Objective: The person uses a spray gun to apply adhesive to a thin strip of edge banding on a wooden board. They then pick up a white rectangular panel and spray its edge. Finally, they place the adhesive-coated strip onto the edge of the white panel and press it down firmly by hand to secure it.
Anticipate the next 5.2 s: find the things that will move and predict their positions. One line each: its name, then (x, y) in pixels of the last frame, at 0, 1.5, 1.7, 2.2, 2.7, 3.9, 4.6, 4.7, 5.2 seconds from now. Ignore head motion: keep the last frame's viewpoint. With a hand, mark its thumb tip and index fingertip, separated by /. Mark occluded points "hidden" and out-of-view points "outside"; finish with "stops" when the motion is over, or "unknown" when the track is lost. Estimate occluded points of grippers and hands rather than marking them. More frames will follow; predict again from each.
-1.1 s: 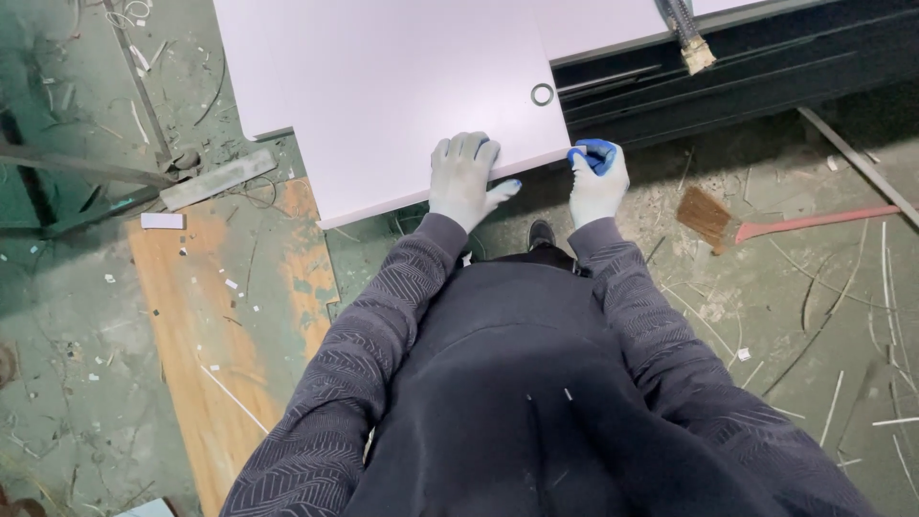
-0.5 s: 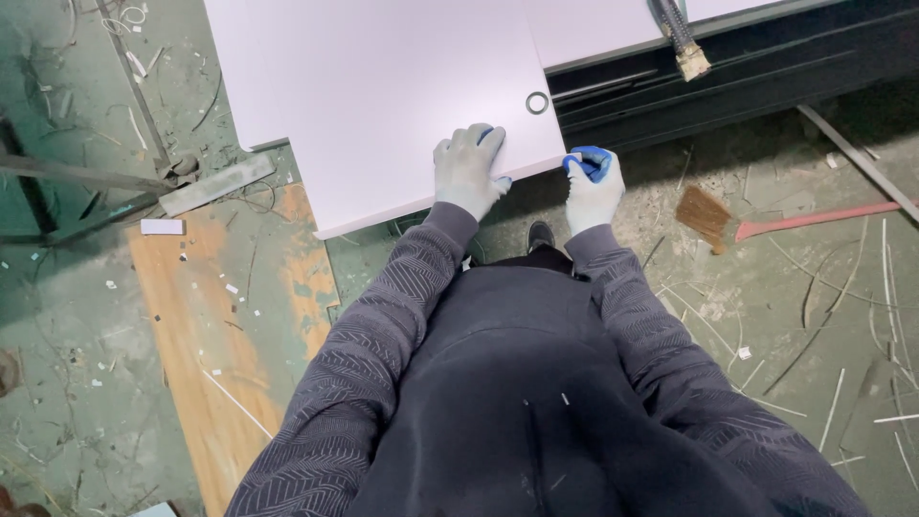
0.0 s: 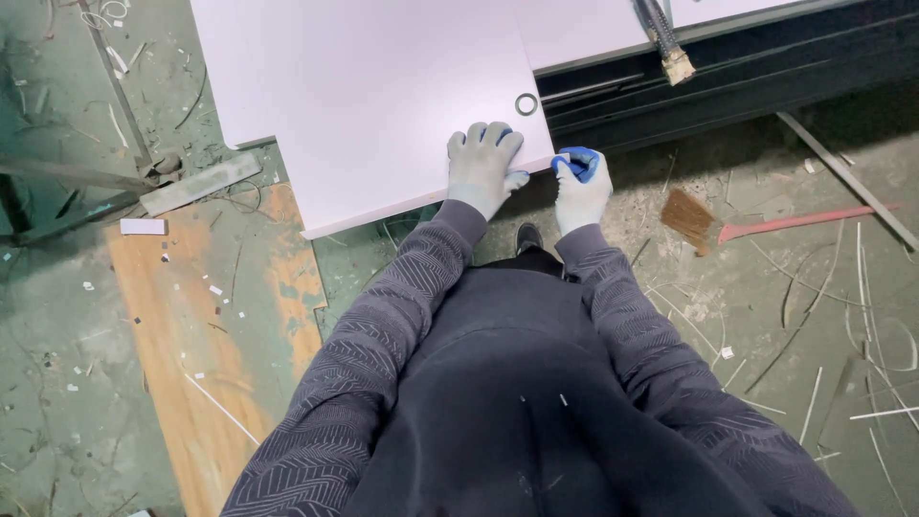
left hand: (522, 177)/(519, 139) (531, 172)/(522, 143) (536, 169)/(528, 144) (552, 187)/(541, 138) (371, 218)/(391, 213) (348, 211)/(371, 221) (364, 208)/(377, 217) (385, 212)/(389, 216) (403, 192)/(411, 208)
right hand: (558, 158)/(571, 151) (556, 158)/(565, 153) (557, 158)/(567, 153) (558, 158)/(569, 151) (589, 137)/(574, 156) (562, 145)/(528, 143) (551, 140)/(537, 142) (550, 140)/(533, 142) (542, 141)/(526, 151)

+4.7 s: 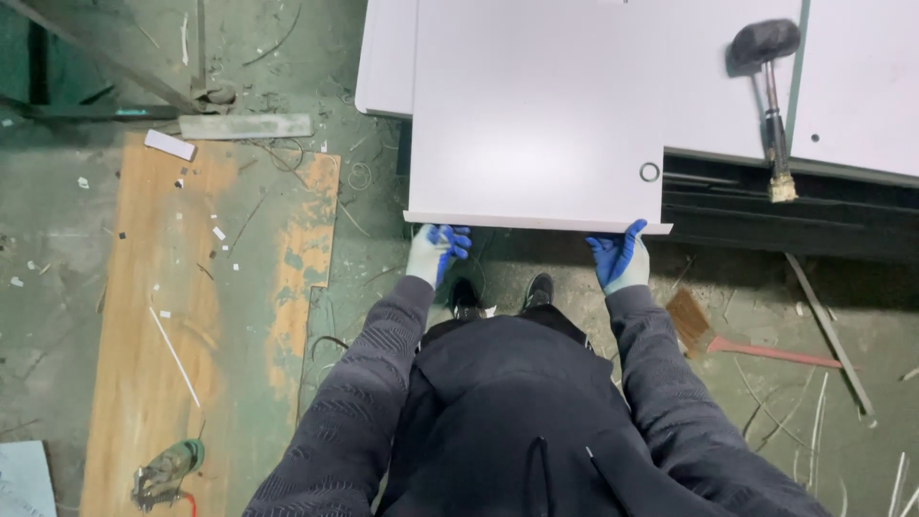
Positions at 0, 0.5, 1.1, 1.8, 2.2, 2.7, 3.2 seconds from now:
left hand: (460, 221)/(460, 226) (488, 209)/(486, 226) (453, 206)/(460, 230) (463, 209)/(459, 226) (434, 199)/(432, 215) (437, 201)/(438, 214) (439, 240)/(472, 228)
right hand: (643, 212)/(620, 208) (639, 211)/(615, 213) (666, 213)/(626, 206) (651, 209)/(630, 215) (660, 204)/(638, 208) (660, 199)/(640, 210) (576, 296)/(555, 271)

